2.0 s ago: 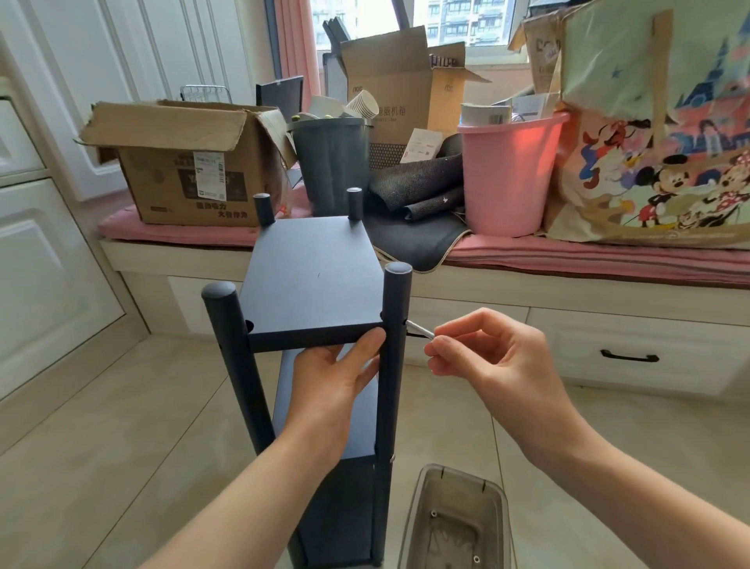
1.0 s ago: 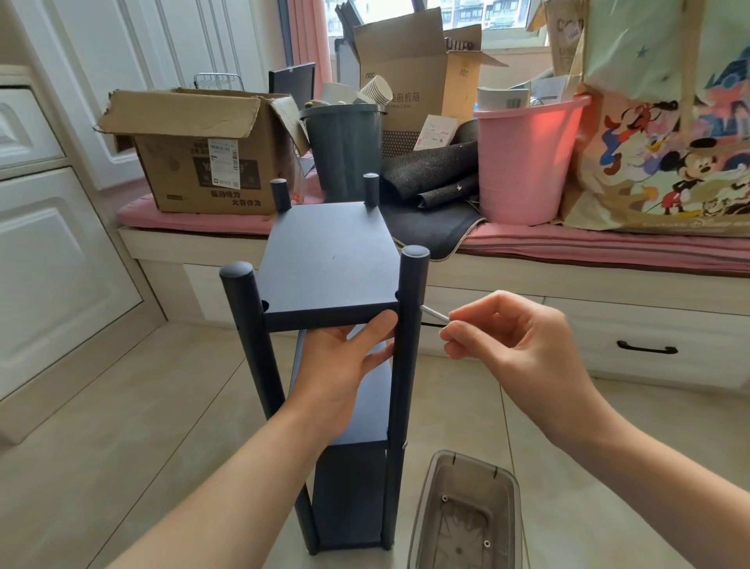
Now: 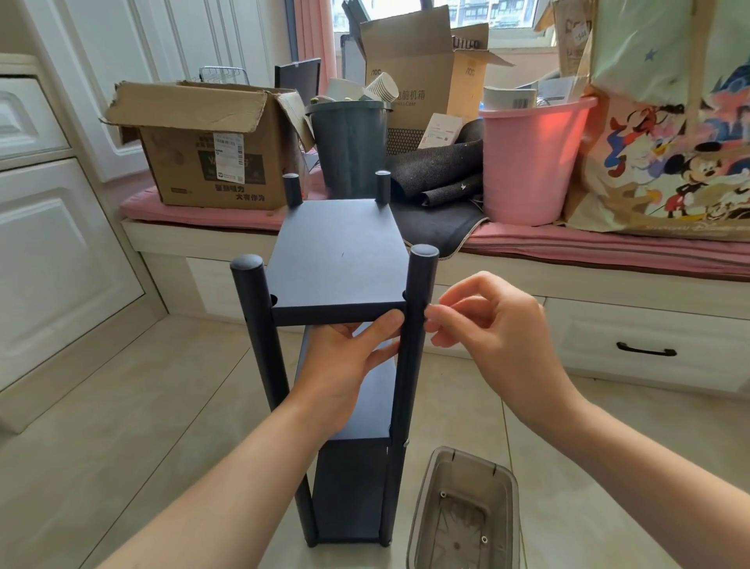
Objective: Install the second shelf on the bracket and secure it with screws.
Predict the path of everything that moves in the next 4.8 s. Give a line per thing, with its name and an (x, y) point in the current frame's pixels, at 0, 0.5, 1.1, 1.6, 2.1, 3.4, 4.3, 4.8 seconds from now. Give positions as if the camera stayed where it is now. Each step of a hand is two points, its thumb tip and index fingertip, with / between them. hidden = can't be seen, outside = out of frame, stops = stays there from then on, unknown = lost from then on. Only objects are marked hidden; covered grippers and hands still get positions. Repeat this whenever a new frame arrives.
black three-tier shelf rack: (346, 361) (342, 361) (341, 360) (341, 358) (340, 358) (337, 358) (340, 364) (331, 356)
silver screw: (427, 311) (426, 308) (423, 307) (425, 305) (423, 306) hidden hidden (404, 304)
left hand: (396, 314)/(386, 284) (389, 314)/(384, 285) (390, 312)/(385, 284) (389, 309)/(387, 285) (388, 308)/(386, 284) (386, 307)/(385, 284) (373, 313)/(364, 299) (365, 310)/(369, 267)
right hand: (427, 310)/(441, 308) (428, 314)/(438, 316) (420, 312)/(429, 308) (424, 310)/(427, 303) (422, 314)/(433, 310) (410, 307)/(421, 302) (415, 308)/(413, 295) (409, 307)/(410, 304)

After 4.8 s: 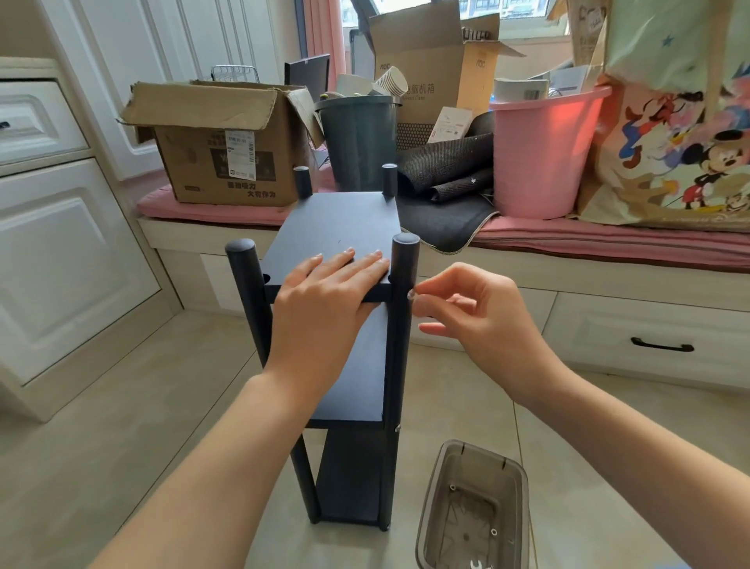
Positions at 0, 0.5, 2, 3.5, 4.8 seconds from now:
black three-tier shelf rack: (340, 347) (339, 347) (373, 350) (399, 334) (321, 358)
left hand: (373, 302)/(377, 260) (373, 302)/(374, 263) (417, 277)/(387, 264) (428, 277)/(395, 277) (390, 272)/(367, 260)
right hand: (416, 299)/(416, 295) (411, 293)/(414, 280) (459, 473)/(457, 467) (476, 464)/(468, 452) (389, 334)/(377, 350)

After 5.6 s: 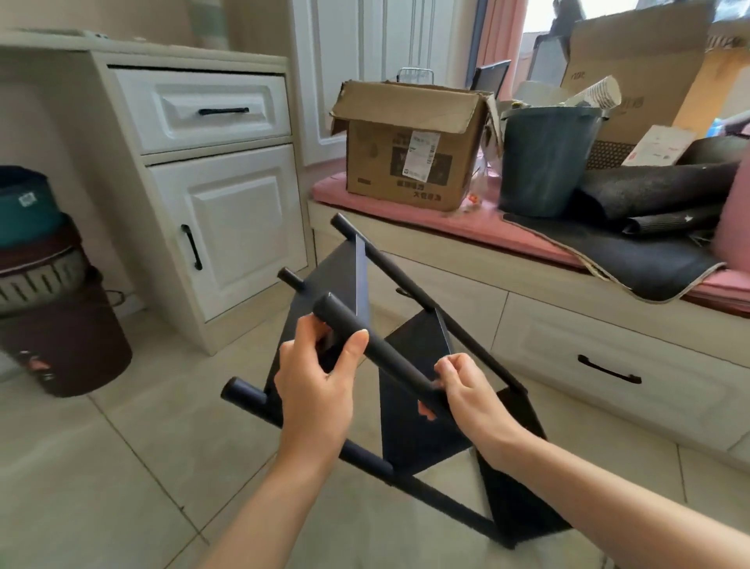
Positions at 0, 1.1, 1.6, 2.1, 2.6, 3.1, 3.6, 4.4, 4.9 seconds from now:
black three-tier shelf rack: (410, 381) (412, 448) (412, 455) (410, 449) (416, 446) (414, 439) stops
silver screw: hidden (305, 505) (303, 533) (302, 533) (299, 539) stops
small silver nut: hidden hidden hidden hidden (365, 503) (323, 508) hidden hidden hidden
left hand: (366, 335)/(355, 319) (308, 504)/(297, 494) (301, 538)/(288, 514) (302, 535)/(310, 475) (301, 540)/(319, 495) (301, 543)/(322, 495) (301, 543)/(322, 486) (302, 542)/(319, 494) (299, 543)/(319, 496)
right hand: (436, 362)/(429, 370) (383, 469)/(387, 480) (375, 495)/(380, 503) (375, 498)/(381, 505) (362, 504)/(354, 500) (326, 506)/(320, 503) (307, 519)/(311, 511) (307, 519)/(311, 517) (304, 524)/(309, 525)

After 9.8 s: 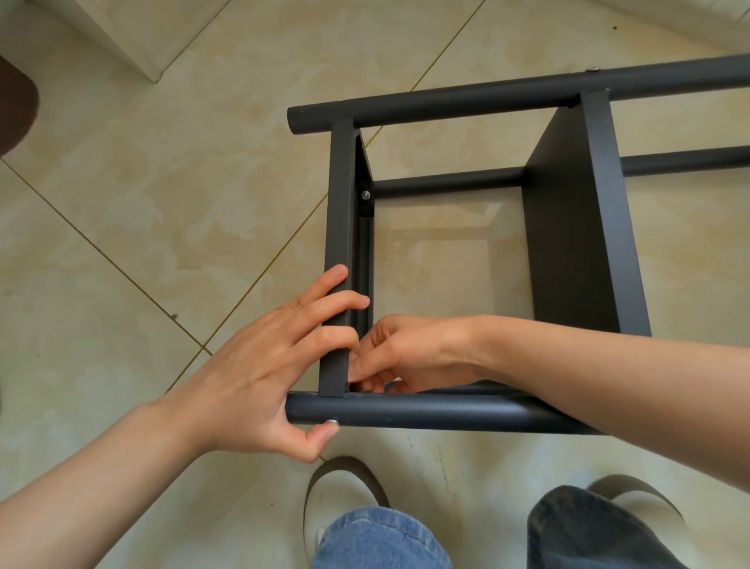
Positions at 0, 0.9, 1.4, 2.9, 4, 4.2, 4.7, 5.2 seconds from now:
black three-tier shelf rack: (582, 241) (591, 242) (617, 278) hidden hidden hidden hidden hidden
left hand: (337, 424)/(362, 345) (339, 426)/(362, 321) (345, 407)/(350, 381) unknown
right hand: (342, 381)/(351, 392) (362, 371)/(346, 378) (470, 416)/(437, 384) unknown

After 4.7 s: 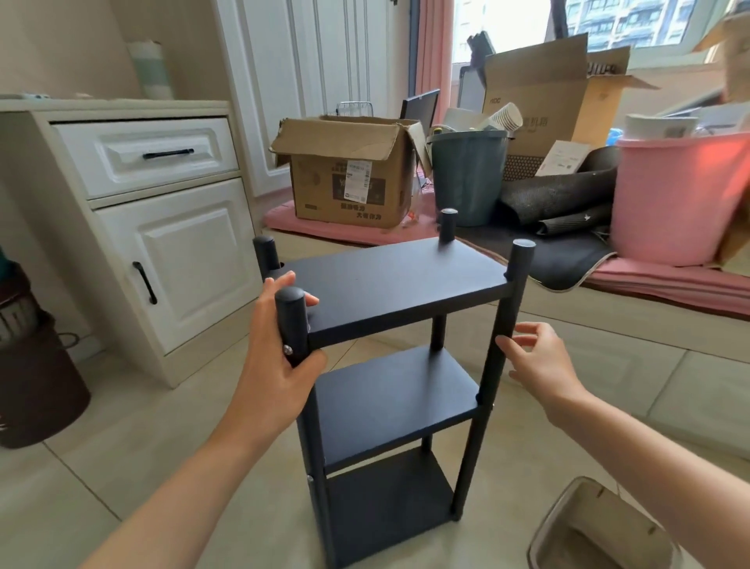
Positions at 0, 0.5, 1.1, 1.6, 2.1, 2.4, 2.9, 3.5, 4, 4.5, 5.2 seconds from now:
black three-tier shelf rack: (389, 399) (382, 402) (395, 402) (425, 408) (430, 406) (430, 405) (451, 398) (473, 399) (484, 393) (491, 392) (468, 395)
left hand: (314, 354)/(301, 287) (298, 355)/(296, 291) (303, 327)/(283, 286) (358, 330)/(391, 244) (528, 345)/(522, 310) (563, 354)/(518, 308) (560, 342)/(525, 307) (564, 336)/(525, 299) (562, 338)/(523, 301) (562, 340)/(522, 302) (563, 351)/(534, 304)
right hand: (497, 334)/(510, 325) (486, 334)/(494, 325) (501, 363)/(506, 335) (527, 389)/(530, 357) (544, 393)/(543, 372) (542, 394)/(539, 372) (593, 450)/(586, 444) (610, 562)/(605, 556) outside outside (572, 517)/(571, 516)

